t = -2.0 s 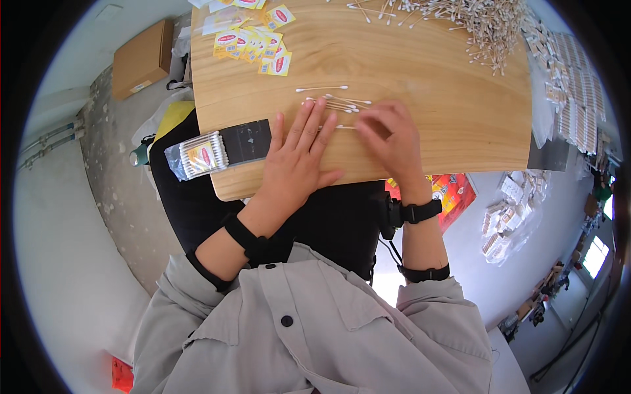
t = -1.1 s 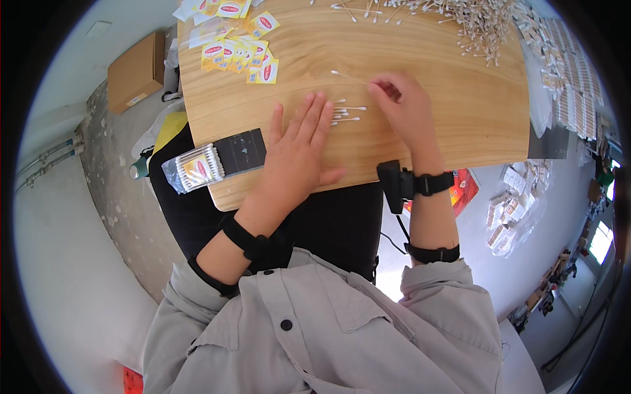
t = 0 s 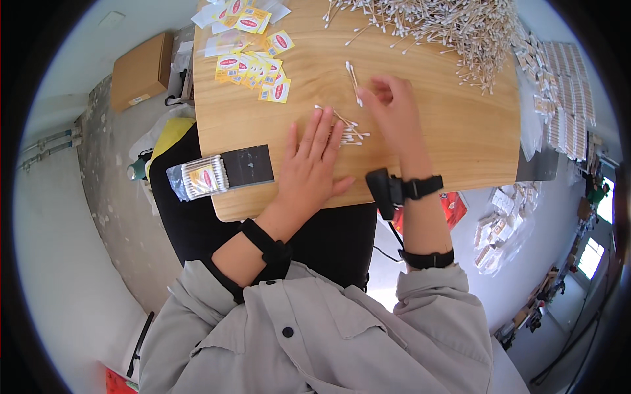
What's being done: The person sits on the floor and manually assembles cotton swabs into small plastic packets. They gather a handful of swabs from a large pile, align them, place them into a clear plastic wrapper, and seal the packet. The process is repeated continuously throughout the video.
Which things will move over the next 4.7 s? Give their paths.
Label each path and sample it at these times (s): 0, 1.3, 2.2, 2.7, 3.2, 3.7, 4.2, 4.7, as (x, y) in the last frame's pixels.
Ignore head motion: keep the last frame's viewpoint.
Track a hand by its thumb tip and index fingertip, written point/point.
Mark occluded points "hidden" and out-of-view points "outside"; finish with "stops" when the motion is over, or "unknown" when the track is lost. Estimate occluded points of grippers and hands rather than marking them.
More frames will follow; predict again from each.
bunch of cotton swabs: (345, 134) (339, 131) (329, 136) (320, 137) (322, 134) (325, 139) (327, 136) (319, 145)
left hand: (348, 179)/(338, 122) (349, 159)/(332, 99) (323, 179)/(301, 110) (316, 175)/(286, 108) (323, 176)/(290, 109) (332, 185)/(306, 115) (341, 184)/(316, 116) (329, 182)/(306, 123)
right hand: (358, 97)/(369, 85) (351, 98)/(348, 87) (408, 125)/(391, 103) (384, 124)/(371, 100) (387, 121)/(373, 98) (385, 127)/(373, 102) (345, 123)/(346, 108) (348, 121)/(340, 102)

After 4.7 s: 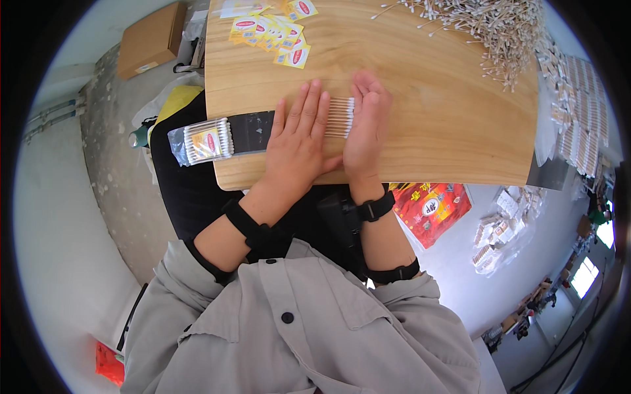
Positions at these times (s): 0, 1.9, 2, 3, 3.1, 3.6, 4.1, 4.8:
bunch of cotton swabs: (335, 116) (279, 128) (279, 128) (263, 128) (272, 127) (267, 128) (255, 130) (250, 131)
clear packet of cotton swabs: (202, 142) (202, 142) (202, 142) (201, 140) (204, 140) (194, 142) (210, 135) (216, 137)
left hand: (341, 158)/(324, 92) (300, 175)/(265, 115) (301, 178)/(267, 117) (258, 151)/(235, 112) (273, 154)/(253, 111) (263, 154)/(222, 111) (184, 119)/(202, 120) (188, 121)/(196, 121)
right hand: (370, 94)/(362, 75) (295, 97)/(294, 67) (294, 97)/(294, 67) (290, 98)/(289, 71) (290, 99)/(288, 72) (291, 100)/(289, 71) (279, 101)/(281, 75) (277, 98)/(266, 72)

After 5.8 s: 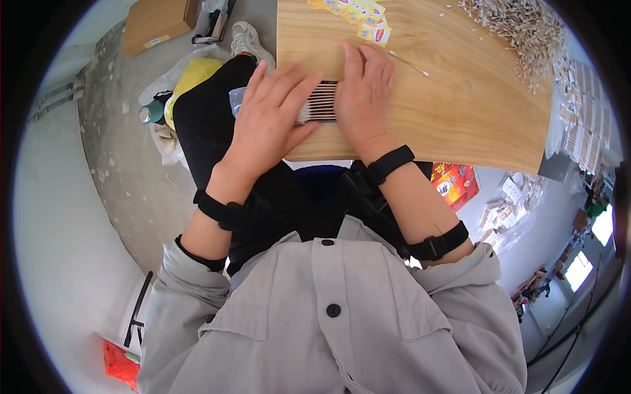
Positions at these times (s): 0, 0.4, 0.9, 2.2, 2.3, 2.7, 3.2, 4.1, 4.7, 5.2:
clear packet of cotton swabs: (258, 104) (276, 106) (278, 104) (278, 106) (277, 106) (276, 105) (269, 104) (251, 107) (199, 122) (263, 134)
left hand: (309, 117)/(310, 68) (241, 85)/(261, 90) (243, 83)/(259, 91) (244, 81)/(261, 93) (245, 81)/(262, 95) (251, 82)/(262, 101) (232, 114)/(238, 113) (274, 99)/(268, 91) (225, 113)/(214, 100) (281, 134)/(285, 107)
right hand: (349, 75)/(345, 44) (346, 71)/(343, 47) (327, 71)/(325, 43) (325, 72)/(325, 49) (317, 72)/(319, 49) (298, 77)/(303, 49) (315, 70)/(306, 46) (282, 77)/(278, 50) (223, 87)/(212, 56) (312, 142)/(313, 126)

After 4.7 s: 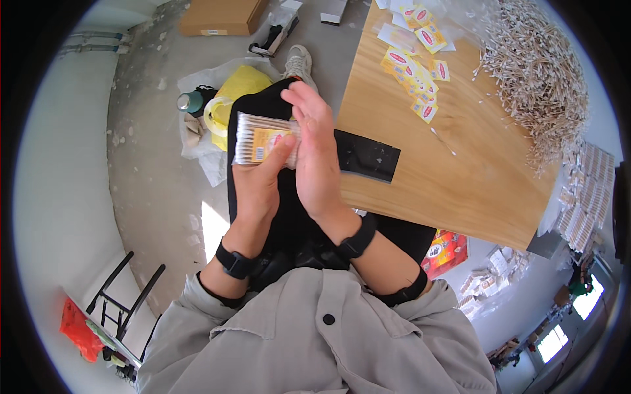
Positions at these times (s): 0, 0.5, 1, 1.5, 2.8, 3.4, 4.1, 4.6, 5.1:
clear packet of cotton swabs: (266, 141) (327, 175) (376, 157) (382, 152) (425, 186) (425, 185) (415, 184) (400, 184) (402, 180)
left hand: (287, 140)/(278, 123) (341, 181)/(346, 157) (393, 153)/(393, 134) (386, 138)/(392, 130) (406, 184)/(412, 177) (406, 182)/(411, 174) (408, 186)/(407, 177) (404, 176)/(403, 176) (398, 191)/(399, 176)
right hand: (305, 122)/(296, 85) (366, 196)/(369, 182) (403, 202)/(418, 195) (402, 194)/(409, 188) (438, 192)/(442, 187) (436, 191)/(442, 187) (425, 191)/(426, 184) (419, 179)/(409, 176) (423, 175)/(410, 175)

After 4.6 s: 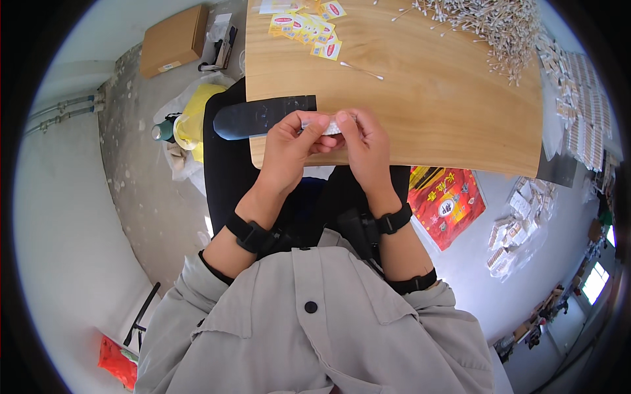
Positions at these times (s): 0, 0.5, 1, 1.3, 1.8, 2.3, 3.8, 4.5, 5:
left hand: (320, 117)/(326, 119) (326, 136)/(321, 120) (320, 119)/(319, 123) (327, 136)/(323, 119) (330, 136)/(329, 118) (328, 127)/(337, 119) (325, 142)/(327, 120) (329, 138)/(323, 122) (325, 136)/(326, 119)
right hand: (340, 115)/(335, 118) (344, 110)/(336, 116) (339, 113)/(332, 119) (340, 114)/(335, 121) (341, 121)/(337, 114) (340, 120)/(339, 118) (344, 118)/(331, 121) (333, 138)/(330, 122) (331, 138)/(329, 118)

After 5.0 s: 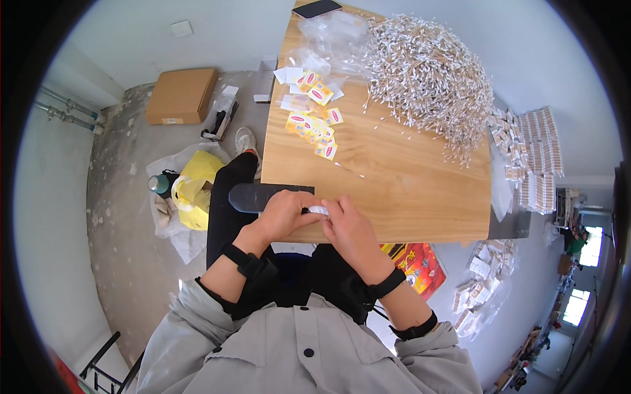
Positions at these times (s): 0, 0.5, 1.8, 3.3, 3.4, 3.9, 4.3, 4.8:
clear packet of cotton swabs: (318, 210) (336, 208) (345, 234) hidden hidden hidden hidden hidden
empty clear bag with yellow label: hidden hidden hidden hidden hidden (321, 93) (313, 89) (350, 119)
left hand: (320, 218)/(321, 205) (327, 228)/(316, 197) (357, 239)/(349, 223) (279, 202)/(277, 191) (278, 202)/(276, 191) (258, 194)/(261, 192) (245, 190)/(247, 186) (259, 187)/(262, 181)
right hand: (325, 220)/(326, 205) (358, 214)/(350, 201) (357, 222)/(333, 211) (484, 194)/(477, 192) (470, 192)/(462, 191) (360, 158)/(359, 159) (307, 108)/(305, 98) (360, 117)/(358, 115)

